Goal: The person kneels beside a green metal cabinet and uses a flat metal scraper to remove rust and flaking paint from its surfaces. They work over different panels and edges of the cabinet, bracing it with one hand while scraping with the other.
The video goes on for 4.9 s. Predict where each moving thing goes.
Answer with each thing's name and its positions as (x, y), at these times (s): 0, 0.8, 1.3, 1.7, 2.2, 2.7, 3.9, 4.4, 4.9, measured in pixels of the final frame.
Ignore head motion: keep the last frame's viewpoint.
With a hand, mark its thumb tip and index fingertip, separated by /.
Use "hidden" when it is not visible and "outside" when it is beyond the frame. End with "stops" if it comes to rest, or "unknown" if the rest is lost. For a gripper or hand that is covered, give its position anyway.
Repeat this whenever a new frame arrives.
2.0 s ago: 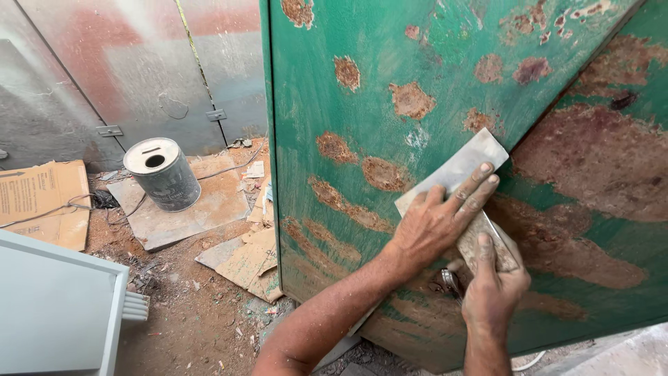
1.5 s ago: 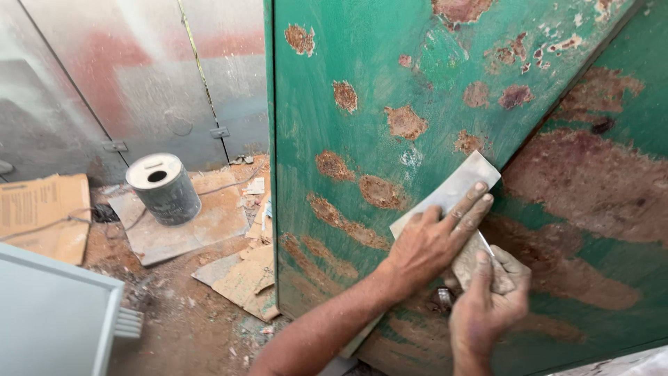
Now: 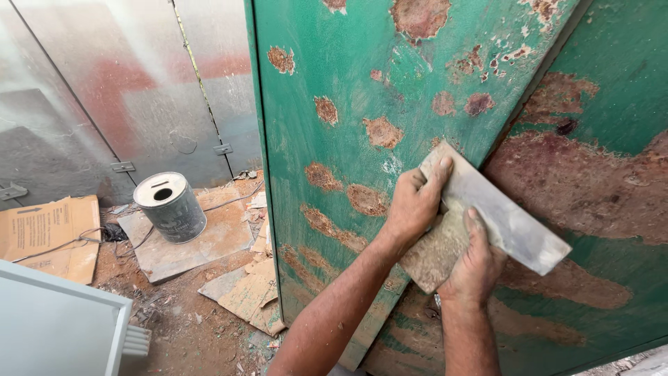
T-shaped flat metal scraper: (470, 217) (519, 161) (505, 157) (500, 143) (498, 139) (500, 129) (487, 126) (512, 101) (496, 147)
left hand: (448, 163)/(451, 194) (493, 85)/(498, 119) (478, 85)/(478, 118) (478, 77)/(472, 113) (491, 67)/(471, 101) (483, 76)/(454, 116) (477, 59)/(474, 97) (497, 39)/(496, 72) (498, 58)/(487, 61)
right hand: (474, 213)/(469, 199) (533, 156)/(533, 139) (508, 144)/(523, 123) (507, 135)/(524, 112) (509, 130)/(527, 109) (505, 139)/(505, 114) (493, 131)/(507, 110) (522, 113)/(526, 89) (510, 141)/(510, 119)

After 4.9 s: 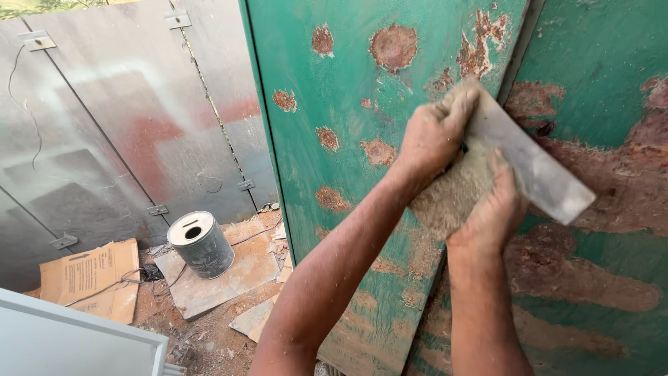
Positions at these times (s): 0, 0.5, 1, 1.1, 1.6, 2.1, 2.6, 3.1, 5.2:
T-shaped flat metal scraper: (493, 155) (498, 145) (527, 78) (518, 113) (484, 180) (473, 186) (457, 147) (470, 135) (450, 201)
left hand: (477, 75)/(473, 78) (492, 63)/(489, 72) (490, 16)/(499, 41) (490, 46)/(483, 58) (415, 149)/(442, 156) (478, 152)/(476, 175) (421, 188)/(436, 160) (425, 179)/(442, 157) (437, 212)/(448, 198)
right hand: (503, 147)/(504, 127) (509, 129)/(510, 103) (534, 84)/(527, 70) (520, 109)/(528, 88) (438, 268)/(508, 238) (465, 215)/(469, 190) (449, 168)/(475, 149) (466, 163)/(486, 139) (473, 203)/(472, 176)

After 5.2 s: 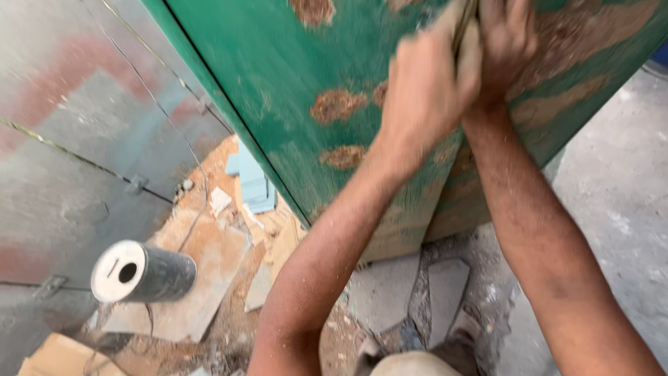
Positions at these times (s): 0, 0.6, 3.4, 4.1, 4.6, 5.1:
T-shaped flat metal scraper: (466, 19) (418, 295) (378, 236) (373, 208) (386, 240) (375, 223)
left hand: (470, 37)/(468, 15) (409, 306)/(408, 303) unknown
right hand: (478, 11)/outside (443, 303)/(458, 304) (385, 233)/(391, 225) (367, 218)/(370, 213) (400, 238)/(401, 232) (378, 232)/(380, 220)

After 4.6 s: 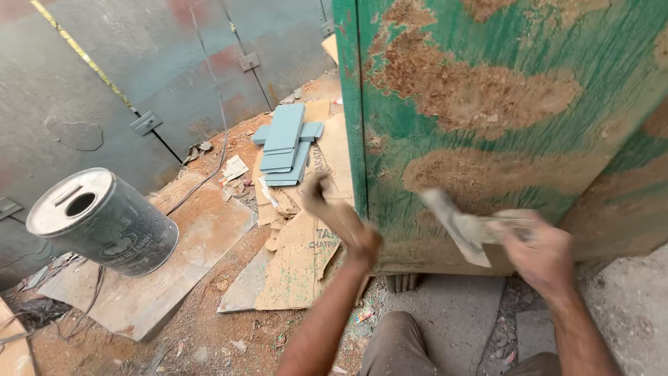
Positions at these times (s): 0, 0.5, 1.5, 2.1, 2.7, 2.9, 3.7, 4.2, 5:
T-shaped flat metal scraper: (467, 228) (460, 181) (458, 150) (480, 171) (503, 180) (505, 182) (518, 124) (485, 165) (494, 190)
left hand: (351, 198)/(326, 167) (444, 186)/(440, 171) (436, 128)/(431, 156) (468, 153)/(465, 178) (479, 163)/(478, 167) (483, 159)/(482, 168) (492, 108)/(488, 112) (460, 147)/(462, 149) (470, 181)/(476, 184)
right hand: (495, 226)/(498, 215) (459, 204)/(464, 187) (465, 153)/(459, 146) (486, 182)/(478, 172) (509, 194)/(502, 186) (512, 191)/(506, 181) (520, 148)/(513, 137) (489, 180)/(482, 172) (502, 208)/(518, 194)

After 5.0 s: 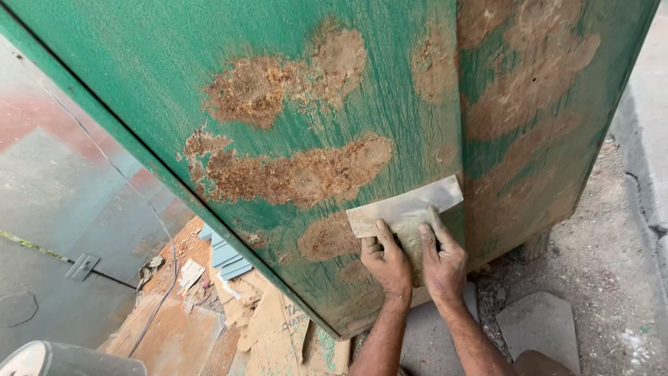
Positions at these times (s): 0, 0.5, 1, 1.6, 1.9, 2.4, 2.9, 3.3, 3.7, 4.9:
T-shaped flat metal scraper: (407, 219) (407, 172) (404, 76) (361, 137) (336, 103) (350, 150) (387, 143) (402, 104) (407, 74) (317, 58)
left hand: (381, 221)/(390, 220) (401, 167)/(411, 169) (399, 99)/(413, 106) (346, 124)/(361, 125) (324, 111)/(339, 111) (337, 153)/(357, 158) (359, 123)/(371, 149) (372, 63)/(382, 86) (373, 39)/(395, 68) (275, 58)/(309, 86)
right hand: (421, 234)/(431, 214) (424, 167)/(427, 149) (432, 101)/(430, 91) (377, 128)/(377, 100) (348, 112)/(350, 94) (363, 159)/(375, 131) (397, 153)/(381, 144) (409, 103)/(391, 94) (421, 76)/(400, 69) (329, 86)/(324, 84)

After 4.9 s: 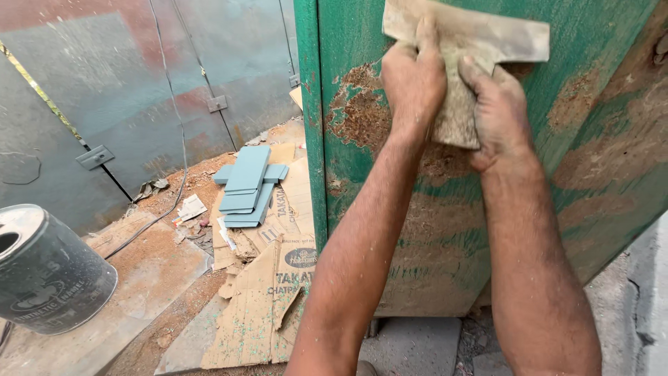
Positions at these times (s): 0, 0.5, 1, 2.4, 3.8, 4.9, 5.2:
T-shaped flat metal scraper: (461, 54) (439, 148) (414, 296) (412, 183) (443, 167) (430, 168) (429, 172)
left hand: (427, 38)/(433, 77) (409, 138)/(413, 150) (391, 277)/(400, 288) (366, 293)/(363, 293) (300, 204)/(313, 194) (280, 212)/(306, 194) (282, 213)/(305, 194)
right hand: (463, 82)/(451, 80) (441, 163)/(438, 156) (409, 314)/(406, 301) (416, 178)/(430, 177) (416, 194)/(427, 189) (414, 191)/(423, 185) (410, 195)/(420, 187)

